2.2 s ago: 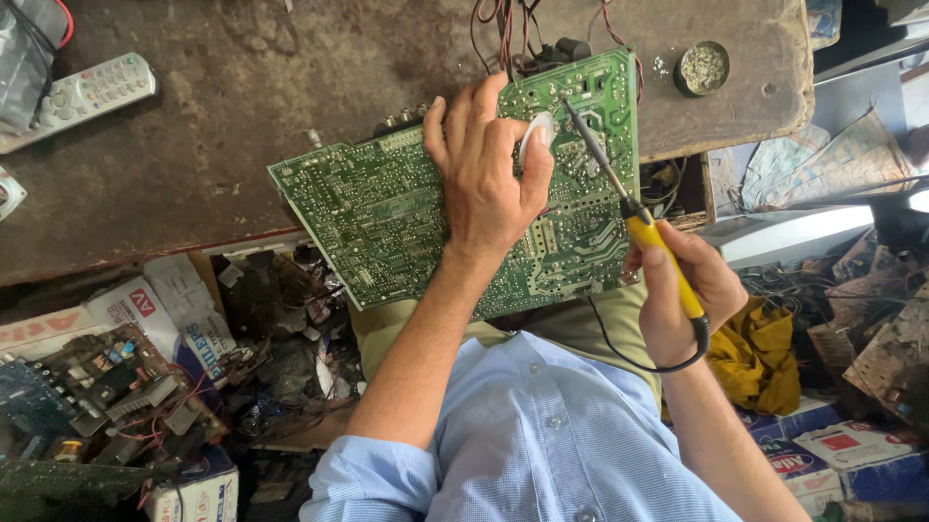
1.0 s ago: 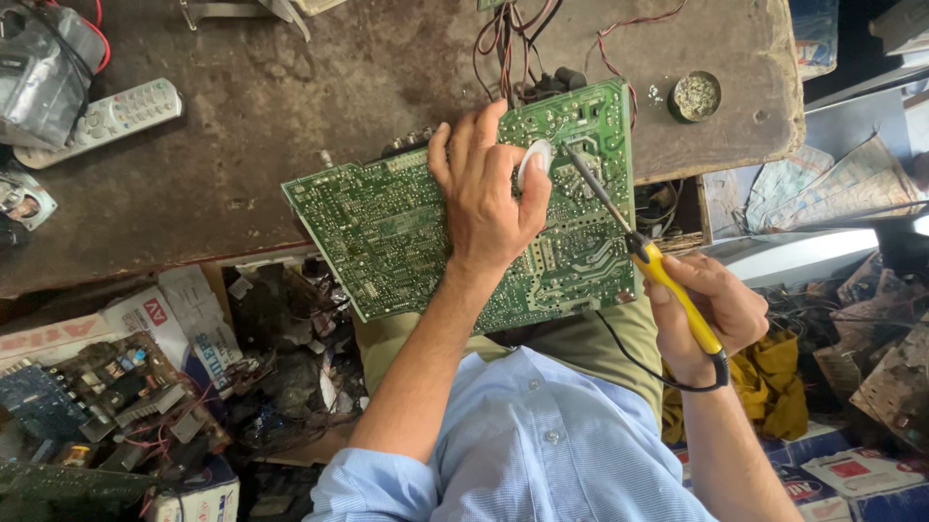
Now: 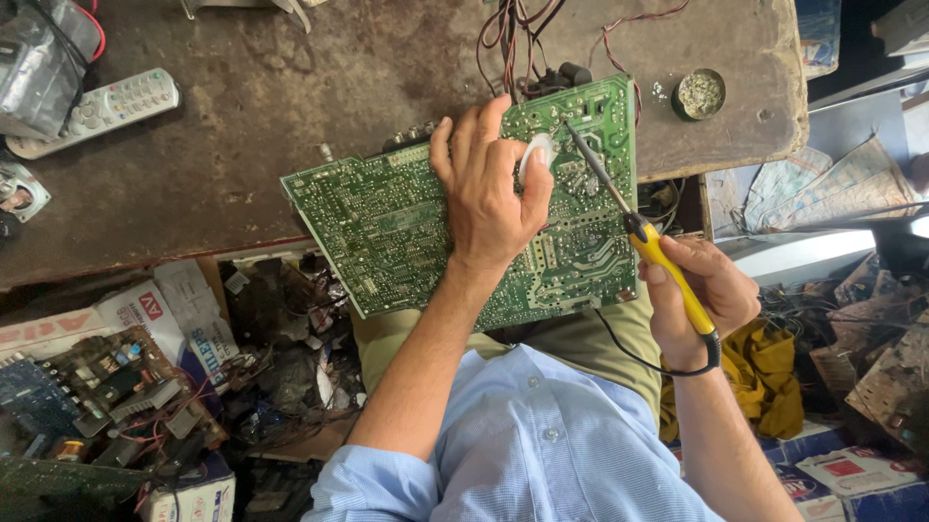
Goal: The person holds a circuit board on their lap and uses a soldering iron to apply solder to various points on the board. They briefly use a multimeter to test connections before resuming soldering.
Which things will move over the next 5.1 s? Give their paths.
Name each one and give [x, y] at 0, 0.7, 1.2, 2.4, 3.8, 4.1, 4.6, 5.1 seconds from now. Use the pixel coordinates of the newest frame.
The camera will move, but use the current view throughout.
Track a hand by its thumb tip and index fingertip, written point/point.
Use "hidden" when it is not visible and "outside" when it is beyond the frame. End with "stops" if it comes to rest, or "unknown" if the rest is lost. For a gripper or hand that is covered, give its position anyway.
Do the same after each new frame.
yellow-handled soldering iron: [647, 242] [692, 217] [705, 206] [694, 218] stops
right hand: [659, 258]/[666, 243] [709, 218]/[711, 214] [722, 205]/[721, 200] [702, 228]/[710, 209] [704, 230]/[709, 208] [705, 227]/[707, 213] stops

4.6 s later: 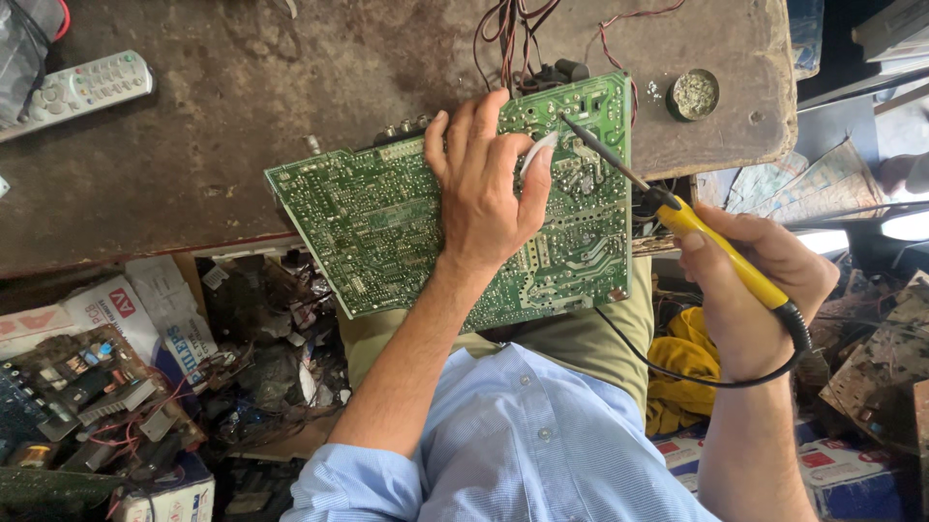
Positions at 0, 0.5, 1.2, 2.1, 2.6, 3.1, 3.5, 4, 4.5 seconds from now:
right hand: [696, 231]/[702, 217] [701, 225]/[703, 212] [709, 218]/[706, 210] stops

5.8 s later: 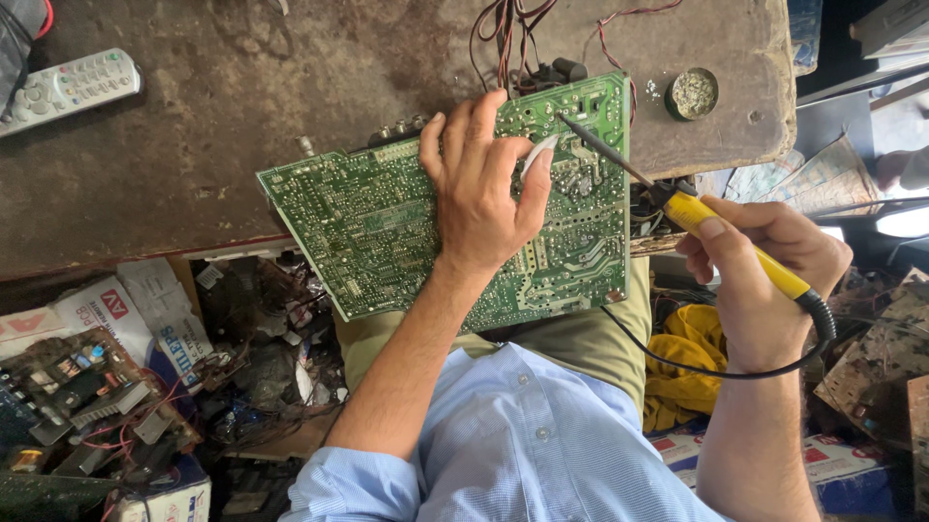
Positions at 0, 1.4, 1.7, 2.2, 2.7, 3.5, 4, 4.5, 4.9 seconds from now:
yellow-handled soldering iron: [691, 215] [674, 279] [713, 286] [792, 296] [813, 310] [781, 292] [718, 303] [666, 298] [645, 274]
small white solder wire spool: [539, 152] [520, 153] [520, 158] hidden hidden [261, 366] [256, 298] [508, 146] [520, 154]
left hand: [548, 154]/[525, 147] [529, 157]/[510, 153] [532, 165]/[514, 160] [758, 473]/[796, 482] outside [269, 373]/[266, 351] [258, 308]/[245, 290] [517, 145]/[494, 140] [526, 155]/[503, 153]
right hand: [712, 214]/[705, 211] [694, 297]/[700, 282] [730, 306]/[733, 292] [797, 335]/[803, 318] [822, 343]/[826, 321] [792, 327]/[802, 311] [738, 328]/[744, 312] [693, 347]/[690, 304] [646, 291]/[668, 277]

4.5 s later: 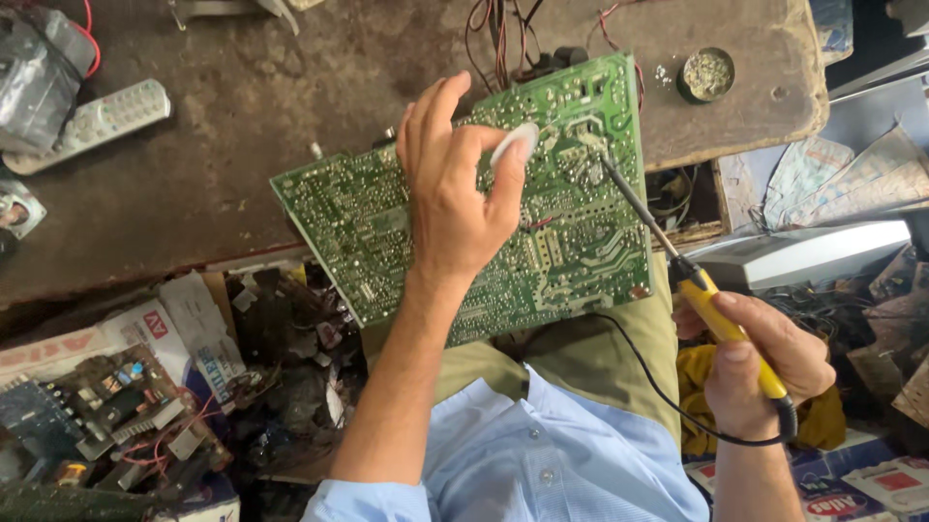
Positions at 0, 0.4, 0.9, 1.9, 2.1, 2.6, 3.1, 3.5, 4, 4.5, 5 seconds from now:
yellow-handled soldering iron: [697, 293] [672, 270] [670, 262] [669, 276] [665, 278] [658, 278] [653, 272] [650, 264] [644, 261] [641, 262] [632, 263]
small white solder wire spool: [515, 144] [530, 153] [531, 152] [531, 168] [530, 169] [532, 168] [529, 160] stops
left hand: [525, 141]/[502, 139] [536, 154]/[513, 154] [537, 154]/[514, 152] [537, 168]/[513, 176] [535, 168]/[514, 176] [539, 166]/[515, 175] [537, 155]/[514, 168] [536, 155]/[513, 166] stops
right hand: [730, 343]/[724, 298] [675, 288]/[698, 272] [675, 281]/[694, 267] [678, 298]/[697, 287] [671, 296]/[691, 287] [660, 294]/[675, 287] [658, 285]/[672, 278] [652, 278]/[668, 270] [649, 277]/[663, 269] [647, 277]/[660, 266] [635, 283]/[648, 268]

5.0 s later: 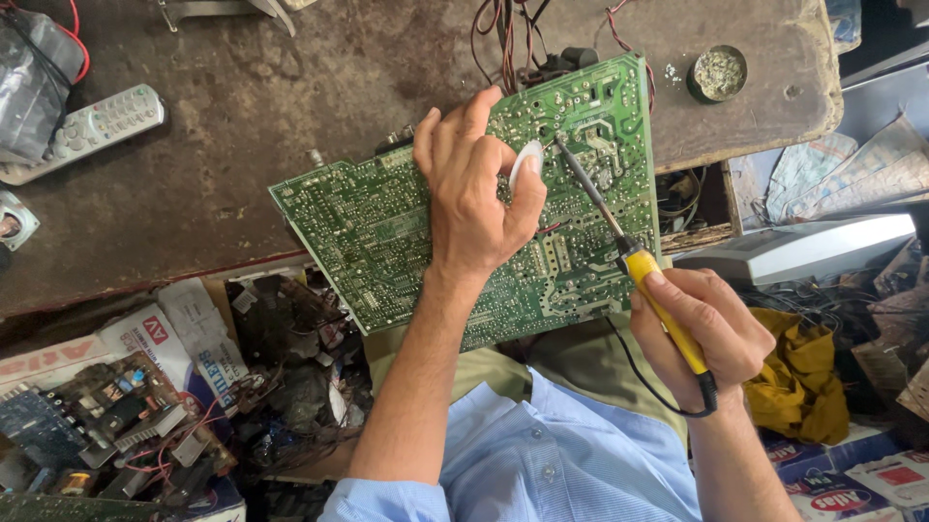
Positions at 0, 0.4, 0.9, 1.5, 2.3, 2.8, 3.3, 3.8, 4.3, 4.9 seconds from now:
yellow-handled soldering iron: [640, 267] [643, 266] [651, 264] [647, 263] [639, 266] [641, 267] [635, 266] [637, 263] [660, 250] [826, 276]
right hand: [643, 287]/[656, 272] [648, 286]/[666, 271] [657, 281]/[672, 272] [655, 281]/[673, 270] [648, 281]/[664, 270] [654, 282]/[668, 272] [639, 287]/[652, 272] [640, 280]/[656, 276] [678, 265]/[687, 257] [834, 308]/[854, 292]

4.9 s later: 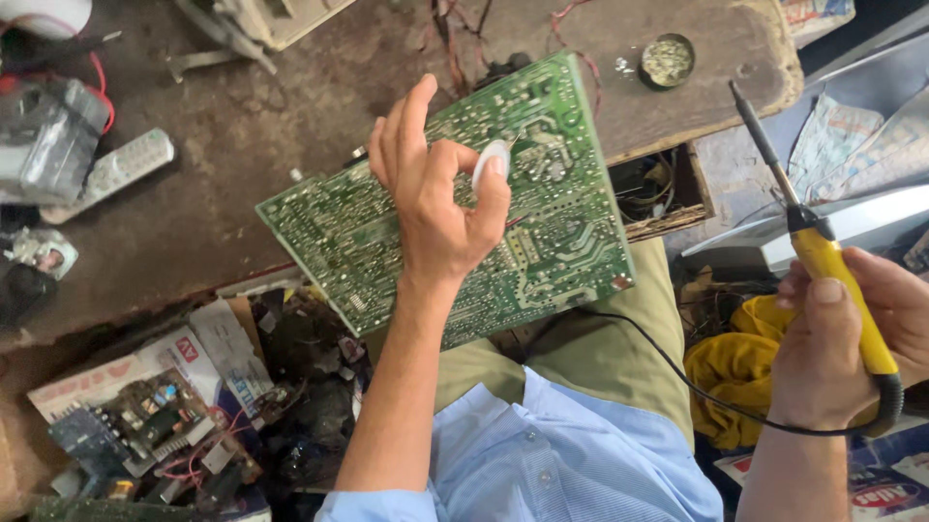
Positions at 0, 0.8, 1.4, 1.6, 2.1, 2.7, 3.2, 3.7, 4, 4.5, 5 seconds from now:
yellow-handled soldering iron: [817, 251] [781, 229] [737, 251] [695, 260] [652, 280] [626, 269] [631, 256] [624, 249] [630, 254] [622, 252] [631, 245]
small white solder wire spool: [492, 162] [510, 131] [526, 104] [445, 132] [488, 166] [499, 163] [507, 155] stops
left hand: [505, 154]/[480, 162] [604, 62]/[607, 67] [535, 105]/[517, 89] [452, 128]/[436, 125] [486, 164]/[471, 171] [500, 159]/[479, 171] [515, 154]/[491, 157] stops
right hand: [828, 283]/[849, 266] [795, 254]/[814, 244] [755, 283]/[768, 261] [703, 291]/[722, 272] [655, 299]/[682, 283] [632, 280]/[656, 273] [639, 271]/[661, 259] [633, 264]/[654, 251] [635, 267]/[656, 257] [627, 265]/[646, 260] [636, 261]/[655, 256]

